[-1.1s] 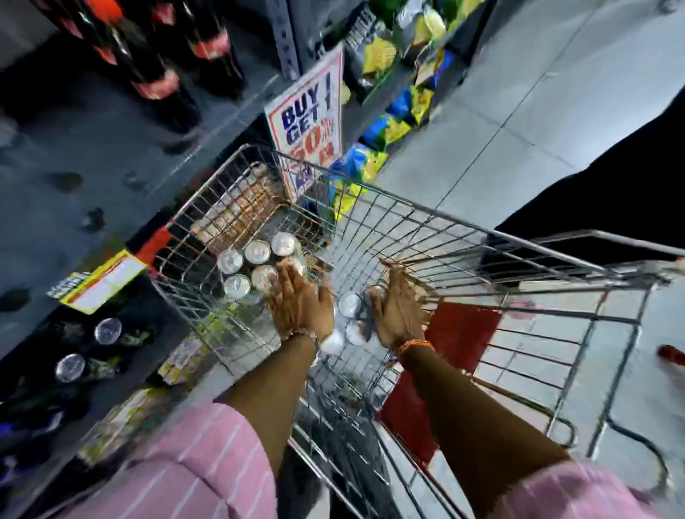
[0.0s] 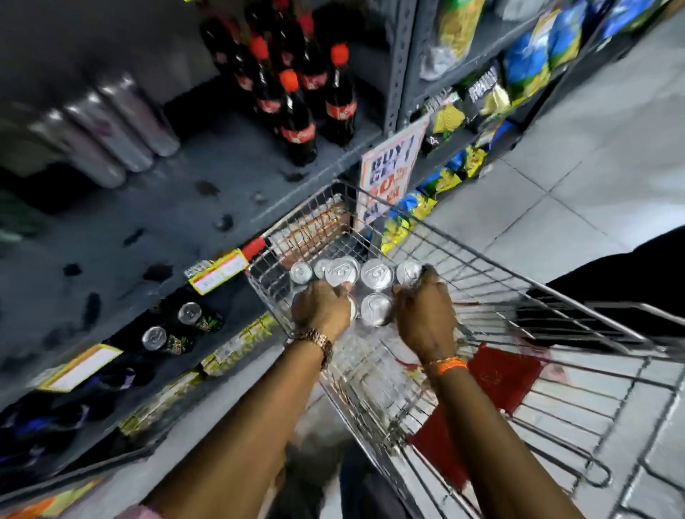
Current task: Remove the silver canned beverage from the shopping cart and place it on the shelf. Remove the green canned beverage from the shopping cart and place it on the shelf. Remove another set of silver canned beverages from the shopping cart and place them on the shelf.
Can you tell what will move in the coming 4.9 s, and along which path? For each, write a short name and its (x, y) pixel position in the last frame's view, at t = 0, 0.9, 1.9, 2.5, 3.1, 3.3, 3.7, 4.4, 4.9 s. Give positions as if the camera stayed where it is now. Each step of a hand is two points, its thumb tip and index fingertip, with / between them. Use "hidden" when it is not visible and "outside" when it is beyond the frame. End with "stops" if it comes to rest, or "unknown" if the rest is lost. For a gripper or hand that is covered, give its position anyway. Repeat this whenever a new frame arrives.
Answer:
six-pack of silver cans: (370, 291) (149, 190) (157, 190) stops
six-pack of green cans: (310, 276) (310, 276) (328, 281) (332, 277) (298, 243) (182, 267) outside outside outside
left hand: (344, 282)/(328, 298) (92, 164)/(99, 206) (313, 267)/(322, 274) (318, 275)/(298, 276) (264, 242)/(248, 248) (140, 275)/(131, 307) outside outside outside
right hand: (399, 292)/(420, 274) (163, 164)/(197, 125) (340, 284)/(353, 267) (342, 284)/(356, 258) (321, 255)/(337, 205) (216, 267)/(213, 219) outside (30, 318)/(39, 264) (40, 317)/(51, 279)

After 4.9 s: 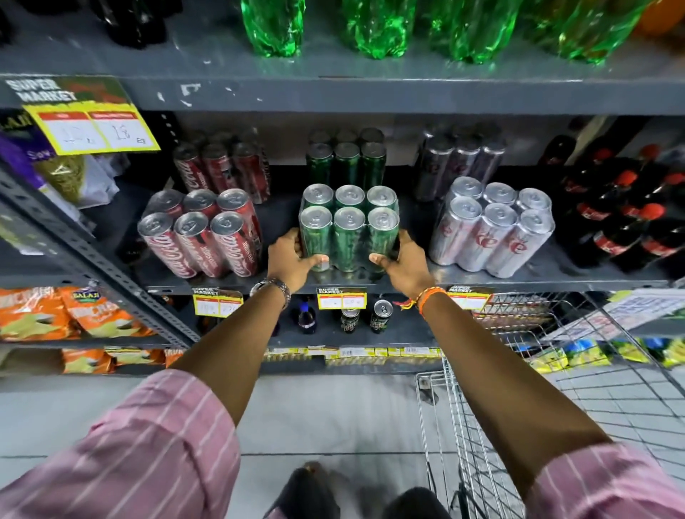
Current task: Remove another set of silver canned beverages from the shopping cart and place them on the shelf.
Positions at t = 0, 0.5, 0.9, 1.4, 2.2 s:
left hand: (326, 261)/(308, 239) (326, 264)/(305, 242) (374, 249)/(357, 226) (461, 247)/(440, 228) (466, 259)/(447, 245)
right hand: (371, 256)/(386, 237) (374, 258)/(388, 241) (480, 262)/(492, 241) (512, 250)/(527, 236) (519, 246)/(526, 229)

